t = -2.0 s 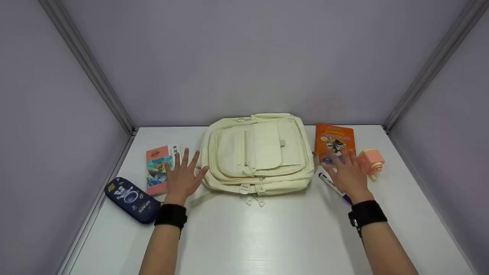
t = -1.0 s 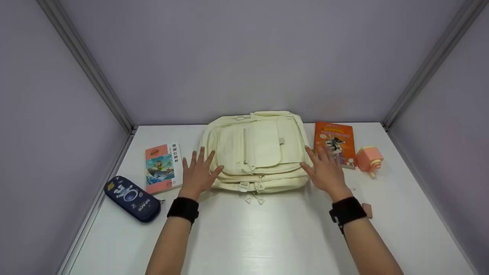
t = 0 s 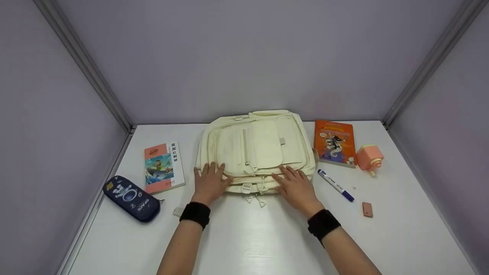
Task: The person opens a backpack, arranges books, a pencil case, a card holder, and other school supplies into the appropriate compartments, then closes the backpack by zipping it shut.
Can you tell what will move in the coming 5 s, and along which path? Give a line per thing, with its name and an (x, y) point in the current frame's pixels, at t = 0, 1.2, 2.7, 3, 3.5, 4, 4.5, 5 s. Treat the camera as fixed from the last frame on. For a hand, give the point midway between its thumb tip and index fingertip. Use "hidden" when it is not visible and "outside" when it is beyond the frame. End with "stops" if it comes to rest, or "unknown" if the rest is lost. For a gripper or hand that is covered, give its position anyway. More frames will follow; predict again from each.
cream backpack: (257, 152) (255, 167) (252, 164) stops
left hand: (230, 170) (256, 210) (238, 189) (245, 193) (248, 192) (245, 187) stops
right hand: (274, 180) (298, 177) (287, 188) (292, 181) (299, 172) (309, 166) stops

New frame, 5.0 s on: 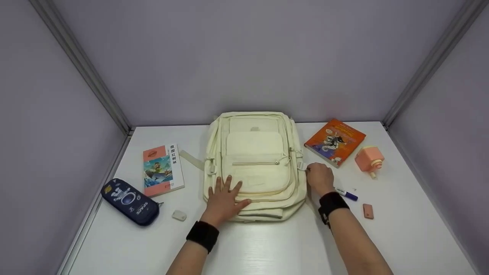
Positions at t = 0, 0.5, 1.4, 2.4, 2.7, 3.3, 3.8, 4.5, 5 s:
right hand: (307, 170) (309, 175) (313, 192) (310, 203) (306, 207) (291, 211) (290, 208) (288, 208) (294, 204)

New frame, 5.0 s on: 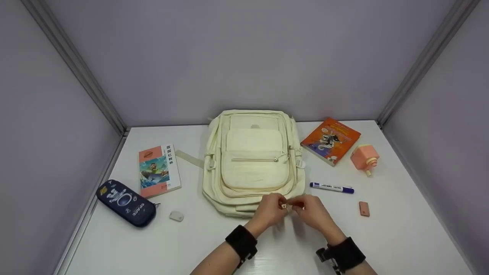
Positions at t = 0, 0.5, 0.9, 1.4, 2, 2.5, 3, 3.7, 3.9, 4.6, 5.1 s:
left hand: (286, 205) (285, 203) (279, 204) (263, 203) (241, 205) (231, 201) (213, 200) (220, 202) (221, 202) (215, 198) (203, 188)
right hand: (291, 203) (290, 194) (291, 190) (292, 187) (293, 188) (296, 189) (298, 191) (257, 200) (254, 196) stops

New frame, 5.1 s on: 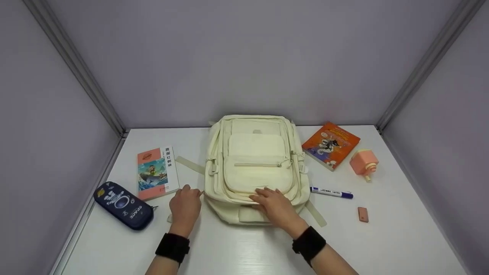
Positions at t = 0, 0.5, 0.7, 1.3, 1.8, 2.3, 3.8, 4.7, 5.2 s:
left hand: (202, 192) (201, 179) (201, 175) (202, 168) (203, 170) (223, 179) (245, 202) stops
right hand: (252, 200) (253, 202) (253, 202) (255, 206) (257, 206) (275, 202) (308, 167) (333, 175) (330, 173)

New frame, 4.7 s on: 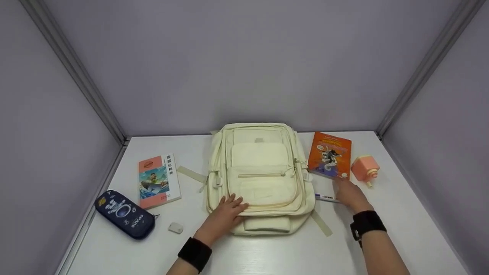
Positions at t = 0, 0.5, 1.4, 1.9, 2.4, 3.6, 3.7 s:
orange book: (330, 155) (330, 159) (329, 166) (331, 165) (331, 163) (342, 146) hidden
left hand: (248, 209) (247, 209) (247, 209) (247, 209) (247, 208) (234, 147) unknown
right hand: (335, 182) (331, 180) (343, 184) (342, 184) (344, 175) (365, 152) unknown

